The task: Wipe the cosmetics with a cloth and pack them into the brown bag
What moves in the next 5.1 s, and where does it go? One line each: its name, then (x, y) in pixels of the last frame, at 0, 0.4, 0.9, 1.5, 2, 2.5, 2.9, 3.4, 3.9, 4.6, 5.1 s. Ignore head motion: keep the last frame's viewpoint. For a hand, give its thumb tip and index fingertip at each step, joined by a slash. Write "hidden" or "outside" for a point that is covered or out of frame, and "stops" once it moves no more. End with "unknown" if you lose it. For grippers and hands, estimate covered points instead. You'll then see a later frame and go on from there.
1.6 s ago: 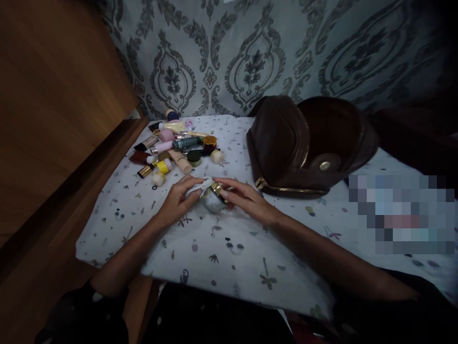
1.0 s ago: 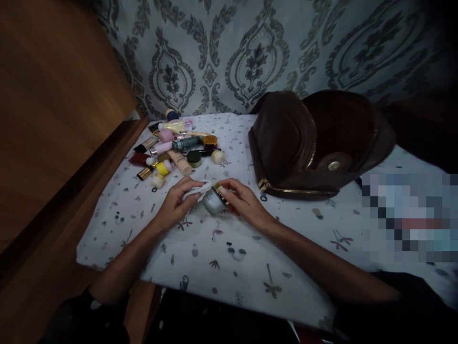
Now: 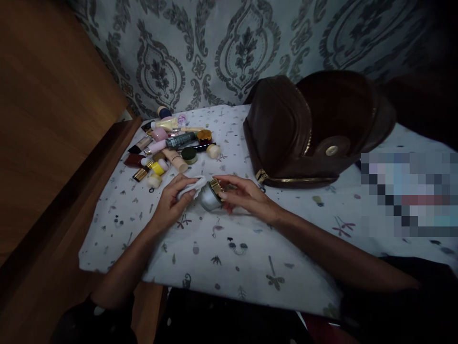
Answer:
frosted glass jar with gold lid: (211, 196) (209, 194) (210, 192) (213, 199) (212, 196) (214, 195) (213, 183) (223, 183) (229, 190) (219, 195) (220, 186)
white wiping cloth: (196, 186) (196, 188) (197, 189) (199, 190) (199, 191) (203, 197) (217, 200) (218, 204) (201, 194) (197, 192) (204, 197)
left hand: (195, 191)/(202, 181) (196, 191)/(203, 181) (197, 193)/(204, 182) (199, 194)/(206, 184) (198, 194)/(205, 184) (200, 201)/(211, 190) (208, 206)/(219, 204) (213, 209)/(219, 208) (196, 198)/(207, 198) (190, 193)/(200, 185) (203, 205)/(212, 198)
right hand: (218, 195)/(211, 178) (215, 194)/(212, 180) (216, 195)/(212, 176) (216, 190)/(209, 184) (217, 193)/(210, 178) (216, 193)/(214, 184) (220, 180)/(217, 180) (231, 167)/(231, 184) (232, 170)/(234, 191) (222, 177)/(222, 191) (228, 172)/(226, 182)

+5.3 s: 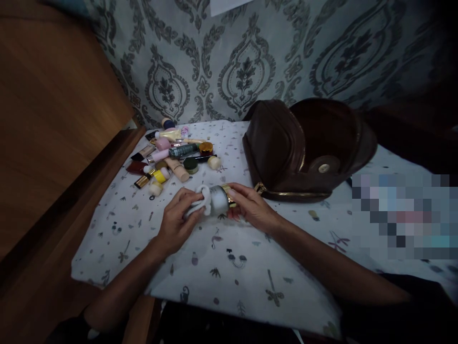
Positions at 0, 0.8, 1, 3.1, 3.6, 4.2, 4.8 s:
frosted glass jar with gold lid: (219, 200) (216, 192) (231, 202) hidden hidden hidden hidden
white wiping cloth: (203, 203) (209, 220) (191, 210) hidden (203, 210) (200, 213) (198, 213)
left hand: (202, 208)/(206, 199) (212, 214)/(205, 224) (192, 201)/(188, 201) unknown
right hand: (225, 190)/(220, 193) (222, 201)/(220, 182) (225, 217)/(218, 189) unknown

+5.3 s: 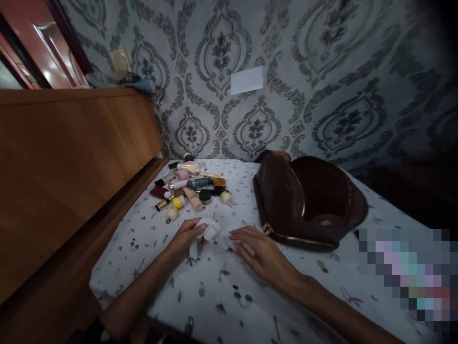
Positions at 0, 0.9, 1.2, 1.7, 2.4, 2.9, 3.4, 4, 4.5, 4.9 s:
white wiping cloth: (206, 231) hidden hidden (188, 216) (228, 229) (204, 229) (223, 231) (204, 228) (218, 234) (222, 238)
dark red bottle with white cap: (158, 192) (158, 192) (159, 193) (196, 221) (230, 241) (222, 234) (229, 236) (220, 238) (227, 239) (230, 236)
left hand: (210, 224)/(211, 229) (159, 196)/(167, 186) (158, 199)/(159, 191) (190, 229)/(192, 215) (222, 233)/(226, 234) (199, 235)/(206, 234) (218, 245)/(226, 237) (205, 230)/(199, 240) (213, 245)/(220, 240) (212, 252)/(220, 251)
right hand: (237, 242)/(228, 241) (214, 237)/(208, 239) (214, 238)/(208, 239) (214, 236)/(212, 219) (231, 232)/(226, 223) (232, 232)/(228, 228) (231, 235)/(228, 226) (230, 235)/(232, 234) (231, 234)/(229, 231) (232, 232)/(230, 230)

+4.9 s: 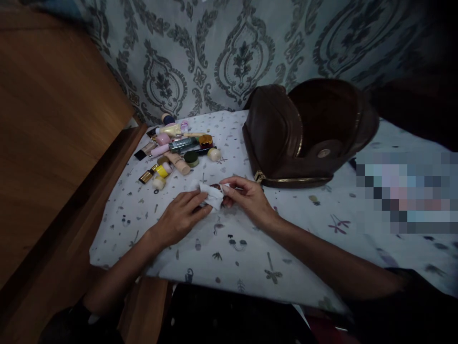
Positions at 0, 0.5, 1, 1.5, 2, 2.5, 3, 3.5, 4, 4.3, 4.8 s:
white wiping cloth: (211, 196) (193, 194) (205, 191) (196, 181) (213, 189) (196, 184) (199, 181) (207, 194) (192, 193) (191, 195) (188, 193)
dark red bottle with white cap: (217, 191) (208, 193) (216, 191) (210, 188) (216, 182) (213, 186) stops
left hand: (202, 212)/(210, 208) (184, 207)/(193, 199) (196, 208)/(205, 203) (189, 194)/(197, 187) (207, 203)/(215, 199) (191, 191)/(200, 182) (191, 187)/(204, 182) (200, 203)/(209, 204) (195, 196)/(197, 193) (194, 192)/(199, 183) (195, 188)/(192, 193)
right hand: (220, 187)/(219, 185) (219, 191)/(218, 184) (221, 186)/(222, 186) (219, 190)/(216, 182) (221, 187)/(219, 185) (223, 185)/(220, 186) (223, 184)/(221, 185) (226, 178)/(228, 190) (226, 182)/(222, 180) (228, 183)/(223, 178) (226, 182)/(224, 177)

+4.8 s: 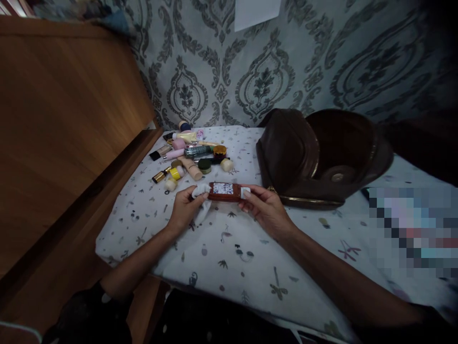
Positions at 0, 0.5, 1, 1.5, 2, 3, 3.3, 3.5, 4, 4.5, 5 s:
white wiping cloth: (202, 197) (223, 211) (214, 200) (235, 197) (215, 206) (219, 212) (219, 212) (218, 212) (220, 212) (224, 200) (226, 179)
dark red bottle with white cap: (225, 192) (240, 196) (234, 207) (237, 212) (228, 207) (238, 213) (240, 212) (241, 213) (253, 209) (264, 204) (246, 200)
left hand: (210, 193)/(205, 197) (229, 216)/(226, 219) (219, 200)/(215, 203) (242, 207)/(231, 198) (234, 214)/(226, 208) (227, 219)/(222, 209) (228, 222)/(225, 207) (230, 223)/(228, 210) (229, 223)/(230, 212) (233, 202)/(229, 207) (234, 175)/(225, 188)
right hand: (242, 192)/(238, 187) (240, 196)/(239, 181) (227, 213)/(224, 191) (225, 214)/(231, 214) (225, 216)/(227, 209) (227, 221)/(230, 196) (231, 223)/(229, 200) (234, 226)/(229, 200) (259, 221)/(241, 211) (266, 211)/(254, 199) (247, 206)/(234, 192)

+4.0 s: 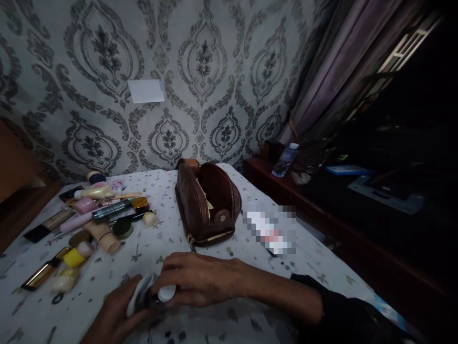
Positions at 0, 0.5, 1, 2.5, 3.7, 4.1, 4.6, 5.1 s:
white wiping cloth: (140, 293) (142, 276) (139, 249) (148, 255) stops
dark red bottle with white cap: (160, 292) (174, 273) (159, 273) (218, 193) (224, 202) (226, 204) (221, 206) (221, 207)
left hand: (151, 305)/(153, 285) (150, 275)/(150, 281) (147, 242)/(141, 258) (154, 250)/(144, 265) (157, 249)/(155, 257) (157, 249)/(154, 261) stops
right hand: (166, 308)/(148, 303) (175, 283)/(165, 269) (160, 283)/(145, 269) (222, 187)/(221, 182) (229, 202)/(226, 199) (230, 204)/(228, 201) (229, 202)/(229, 202) (224, 204)/(221, 208)

